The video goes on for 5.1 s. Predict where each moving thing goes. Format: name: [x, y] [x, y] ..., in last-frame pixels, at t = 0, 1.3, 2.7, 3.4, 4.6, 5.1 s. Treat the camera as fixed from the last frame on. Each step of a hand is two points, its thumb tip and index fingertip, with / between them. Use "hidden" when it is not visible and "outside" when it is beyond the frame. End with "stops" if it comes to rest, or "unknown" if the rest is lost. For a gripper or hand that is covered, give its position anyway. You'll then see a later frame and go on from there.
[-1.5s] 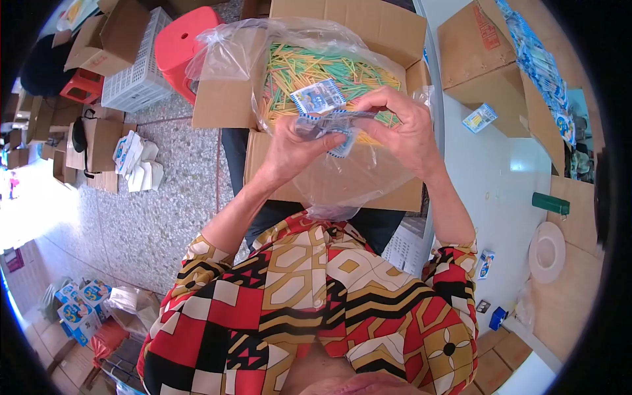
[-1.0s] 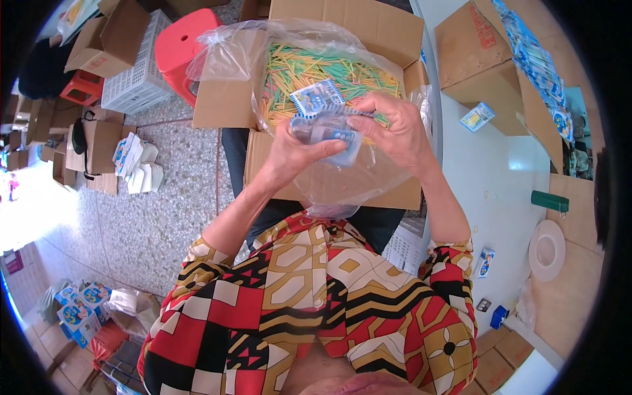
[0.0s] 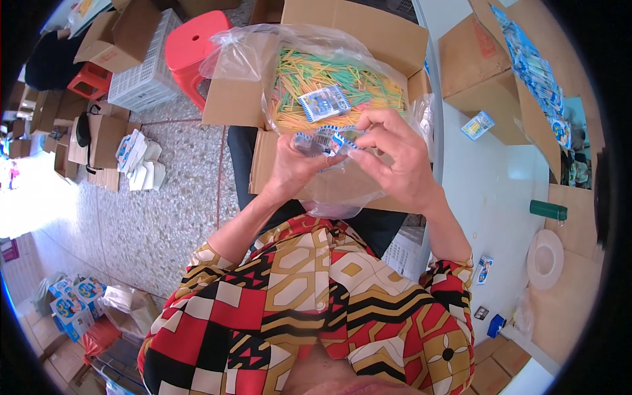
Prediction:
clear packet with blue striped edges: [334, 141] [295, 133] hidden [302, 130] [337, 96] [331, 80]
clear packet with blue striped edges: [304, 144] [274, 148] hidden [275, 143] [308, 101] [302, 89]
bunch of colored sticks: hidden hidden [307, 91] [324, 73] [358, 63] [341, 79]
left hand: [338, 155]/[335, 138] [306, 153]/[304, 137] unknown
right hand: [357, 154]/[360, 144] [314, 79]/[313, 71] [304, 89]/[309, 81] [317, 83]/[322, 79] [352, 78]/[347, 71] [348, 65]/[334, 63]

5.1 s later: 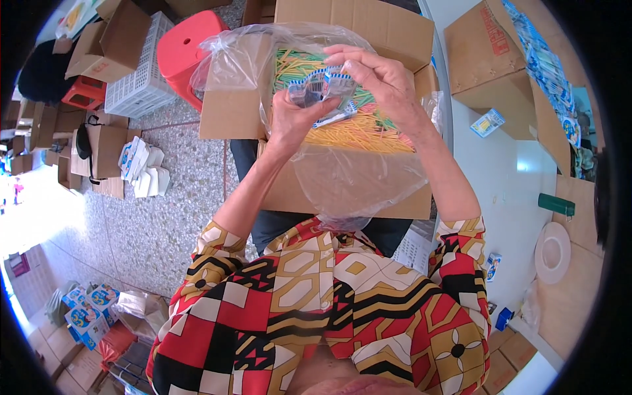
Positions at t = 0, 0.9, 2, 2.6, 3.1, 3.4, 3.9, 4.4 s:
clear packet with blue striped edges: [331, 87] [335, 92] [422, 108] [483, 127] [475, 127] stops
clear packet with blue striped edges: [300, 93] [300, 99] [311, 103] [328, 116] [324, 125] [329, 137] [326, 163] [325, 159]
bunch of colored sticks: [341, 81] [345, 88] [397, 107] [471, 123] [470, 125] hidden hidden hidden
left hand: [335, 101]/[330, 88] [338, 108]/[332, 87] [326, 101]/[334, 100] [337, 117]/[344, 117] [329, 124]/[330, 122] [333, 135]/[324, 138] [329, 155]/[322, 153] [332, 162]/[327, 159]
right hand: [348, 67]/[332, 65] [364, 53]/[344, 48] [424, 84]/[416, 79] [483, 124]/[482, 121] [485, 130]/[489, 124] [431, 118]/[432, 106] [350, 167]/[344, 160] [340, 153]/[336, 145]

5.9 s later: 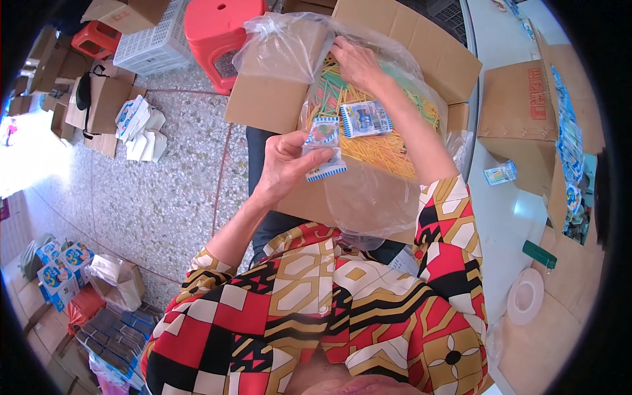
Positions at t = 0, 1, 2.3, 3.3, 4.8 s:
clear packet with blue striped edges: [324, 149] [340, 158] [348, 165] [350, 164] [365, 169]
bunch of colored sticks: hidden hidden hidden [350, 76] [433, 136]
left hand: [328, 153]/[331, 143] [342, 164]/[346, 151] [352, 170]/[353, 166] [354, 168]/[355, 166] [364, 170]/[365, 164]
right hand: [344, 62]/[334, 52] [343, 62]/[344, 60] [366, 82]/[363, 65] [347, 77]/[344, 61] [418, 142]/[416, 140]

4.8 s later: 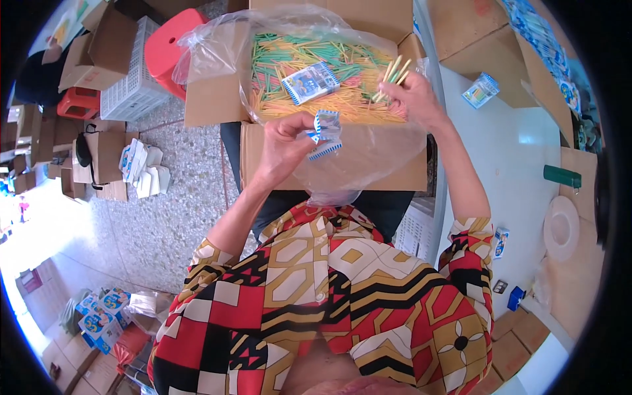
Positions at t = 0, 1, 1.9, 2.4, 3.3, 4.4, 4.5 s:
clear packet with blue striped edges: [325, 134] [350, 108] [353, 95] [355, 98] [355, 95] [418, 91] [460, 91]
bunch of colored sticks: [392, 79] [377, 72] [366, 68] [366, 84] [359, 83] [416, 96] [454, 93]
left hand: [324, 136]/[324, 130] [353, 112]/[350, 110] [355, 100]/[356, 94] [355, 103]/[360, 99] [352, 100]/[359, 93] [331, 80]/[347, 72] [322, 83]/[337, 78]
right hand: [378, 90]/[377, 90] [363, 78]/[360, 75] [371, 61]/[346, 56] [382, 49]/[347, 58] [379, 66]/[363, 46] [441, 87]/[436, 79] [467, 93]/[463, 86]

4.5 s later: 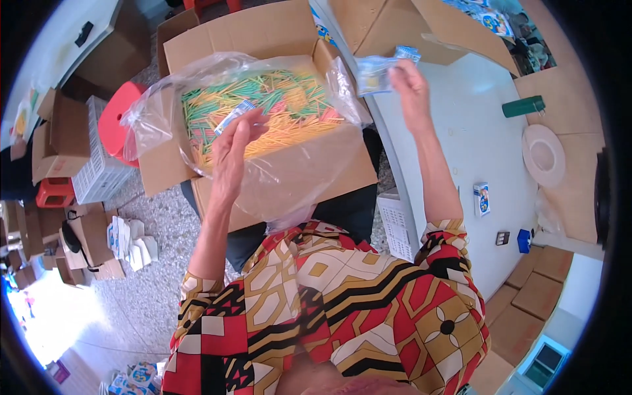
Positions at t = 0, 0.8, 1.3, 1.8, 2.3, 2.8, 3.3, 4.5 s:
clear packet with blue striped edges: [377, 75] [395, 67] stops
clear packet with blue striped edges: hidden hidden hidden hidden hidden hidden [243, 112] [230, 130]
stack of empty blue-edged packets: [235, 117] [235, 117] [235, 117] [235, 117] [238, 118] [242, 116] [238, 124] [236, 148]
bunch of colored sticks: [372, 79] [394, 72] stops
left hand: [242, 121]/[257, 111] [221, 122]/[211, 111] [250, 133]/[230, 113] [248, 132]/[228, 110] [251, 129]/[231, 110] [253, 129]/[234, 110] [241, 119]/[221, 101] [242, 134]/[247, 116]
right hand: [384, 74]/[379, 68] [421, 75]/[426, 70] [394, 90]/[391, 82] [292, 109]/[287, 100] [253, 115]/[255, 102] [257, 112]/[258, 101] [249, 106]/[245, 100] [241, 117]/[245, 110]

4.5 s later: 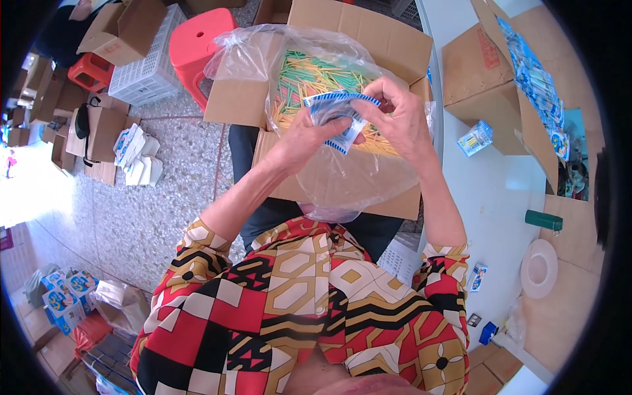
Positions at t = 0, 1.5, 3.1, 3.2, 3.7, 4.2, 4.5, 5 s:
clear packet with blue striped edges: [338, 111] [308, 140] [276, 137] [278, 136] [284, 138] [286, 138] [287, 138] [293, 140]
stack of empty blue-edged packets: [341, 130] [329, 108] stops
bunch of colored sticks: hidden hidden hidden hidden hidden hidden [311, 68] [366, 100]
left hand: [349, 121]/[357, 108] [324, 150]/[322, 128] [291, 145]/[283, 127] [292, 144]/[285, 128] [299, 146]/[291, 131] [302, 147]/[293, 131] [301, 147]/[293, 131] [310, 152]/[302, 134]
right hand: [356, 106]/[362, 102] [340, 145]/[340, 121] [309, 61]/[310, 59] [311, 62]/[312, 59] [324, 67]/[322, 64] [310, 65]/[311, 68] [313, 67]/[311, 67] [357, 105]/[358, 108]

